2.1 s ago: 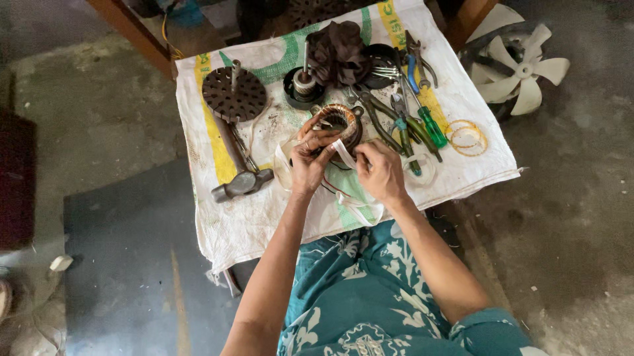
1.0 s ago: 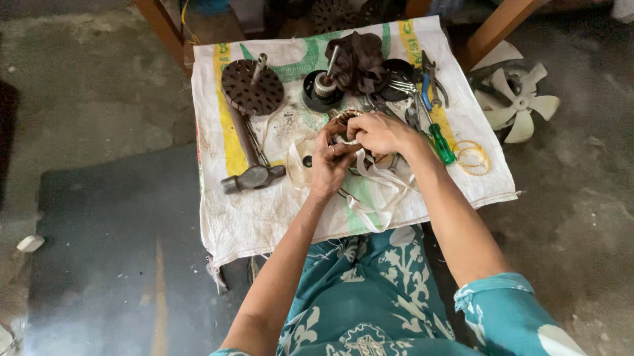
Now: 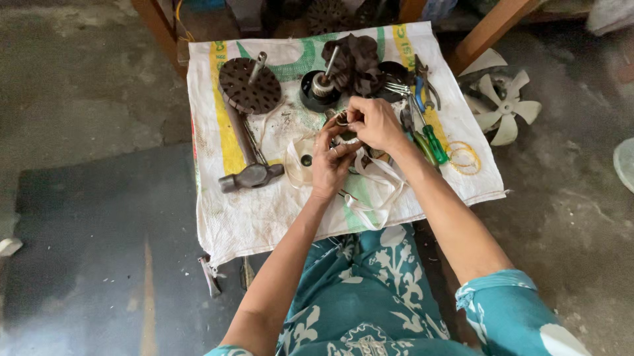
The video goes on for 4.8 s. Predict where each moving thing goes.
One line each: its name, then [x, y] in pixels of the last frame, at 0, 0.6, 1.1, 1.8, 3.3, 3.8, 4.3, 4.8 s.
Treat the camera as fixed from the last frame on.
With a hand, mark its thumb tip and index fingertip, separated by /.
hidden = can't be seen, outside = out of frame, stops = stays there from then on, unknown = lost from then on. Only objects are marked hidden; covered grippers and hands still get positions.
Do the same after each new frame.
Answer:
white cloth tape strip: [374, 176] [409, 98] [362, 164] [412, 123] [411, 95] [410, 119] stops
left hand: [356, 156]/[361, 143] [353, 154]/[359, 143] [356, 156]/[359, 142] [354, 158]/[359, 146] [341, 159]/[346, 153] [358, 158]/[355, 157] [351, 159]/[352, 159] [347, 160]/[346, 156]
right hand: [352, 125]/[354, 119] [507, 31]/[519, 41] [367, 127]/[364, 116] [486, 82]/[486, 83] [481, 40]/[479, 54] [375, 152]/[378, 151] [360, 166]/[359, 162] [357, 135]/[362, 124]

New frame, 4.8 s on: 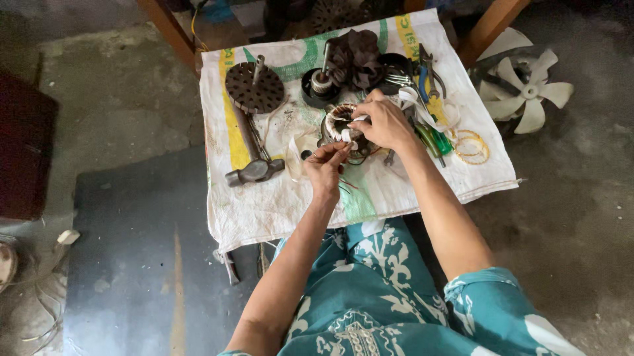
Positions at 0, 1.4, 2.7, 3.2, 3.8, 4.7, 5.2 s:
motor stator with copper windings: [346, 126] [345, 126] [345, 118] [345, 118] [345, 118] [359, 131] [360, 139]
white cloth tape strip: [404, 101] [390, 97] [402, 81] stops
left hand: [346, 151]/[345, 148] [343, 148]/[343, 138] [320, 107]/[372, 95] [324, 106]/[374, 87] [336, 107]/[376, 105] [400, 102]/[395, 56] [405, 105]/[388, 66]
right hand: [353, 126]/[358, 115] [373, 110]/[381, 100] [379, 147]/[383, 114] [415, 115]/[368, 95] [413, 115]/[388, 102] [402, 124]/[382, 125] [397, 121]/[378, 128]

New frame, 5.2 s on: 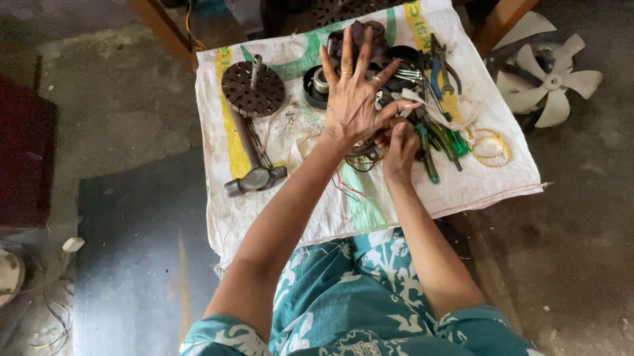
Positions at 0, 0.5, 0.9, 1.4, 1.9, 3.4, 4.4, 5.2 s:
motor stator with copper windings: [364, 142] [362, 144] [356, 128] [358, 132] stops
left hand: [413, 107]/[395, 61] [393, 98]/[384, 55] [345, 70]/[335, 42] [295, 71]/[346, 53] [313, 69]/[363, 64] [345, 63]/[380, 66] [385, 92]/[393, 85] [343, 78]/[370, 74]
right hand: [404, 123]/[384, 128] [398, 120]/[382, 127] [396, 117]/[381, 124] [398, 118]/[383, 128] [390, 119]/[385, 133] [382, 120]/[378, 127] stops

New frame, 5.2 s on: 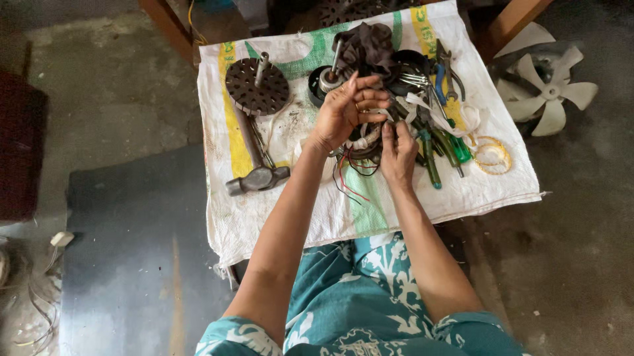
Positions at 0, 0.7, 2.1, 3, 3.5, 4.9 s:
left hand: [352, 81]/[378, 77] [374, 99]/[383, 100] [363, 86]/[377, 94] stops
right hand: [387, 124]/[390, 134] [391, 124]/[392, 129] [359, 151]/[369, 147] [362, 150]/[369, 148] [364, 149]/[371, 153] [363, 144]/[373, 147]

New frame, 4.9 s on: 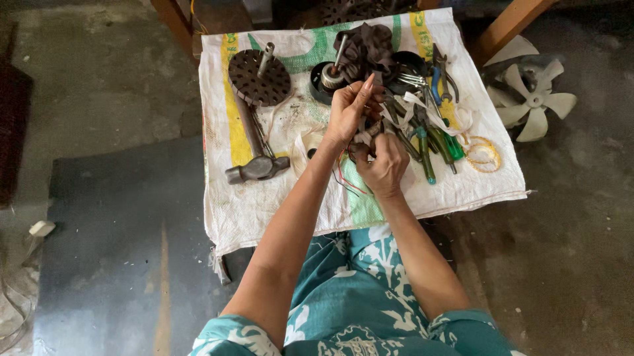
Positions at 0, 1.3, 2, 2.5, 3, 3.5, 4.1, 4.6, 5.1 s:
motor stator with copper windings: [364, 133] [365, 129] [368, 130] [372, 129] [372, 126] stops
left hand: [369, 82]/[380, 91] [373, 122]/[360, 120] [362, 120]/[355, 115] [358, 123]/[368, 99] [357, 124]/[371, 99] [356, 123]/[370, 102] [366, 124]/[370, 105] [363, 120]/[369, 108] [368, 110]/[353, 102]

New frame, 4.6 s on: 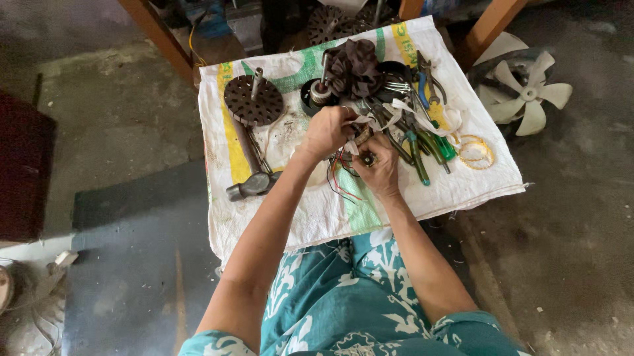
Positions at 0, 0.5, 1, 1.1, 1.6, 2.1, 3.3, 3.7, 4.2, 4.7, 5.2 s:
motor stator with copper windings: [354, 134] [355, 133] [356, 133] [355, 133] [351, 134] [346, 142] [346, 142] [346, 142] [346, 142] [343, 139] [341, 139]
white cloth tape strip: [395, 109] [396, 108] [395, 109] [395, 109] [393, 110] [391, 107] [360, 102] [359, 110] [353, 103] [352, 115] [351, 115]
left hand: [351, 130]/[355, 118] [354, 120]/[340, 115] [350, 112]/[342, 105] [350, 110]/[341, 100] [354, 100]/[346, 86] [347, 94]/[339, 87] [349, 127]/[346, 117] [355, 116]/[351, 112] [354, 118]/[343, 107] [351, 152]/[347, 140] [349, 154]/[344, 140]
right hand: [355, 157]/[363, 154] [357, 155]/[364, 154] [360, 154]/[364, 153] [363, 152]/[366, 151] [369, 144]/[376, 139] [344, 129]/[353, 127] [359, 124]/[358, 112] [354, 130]/[362, 106] [350, 128]/[350, 121] [345, 116]/[355, 118] [347, 113]/[355, 117]

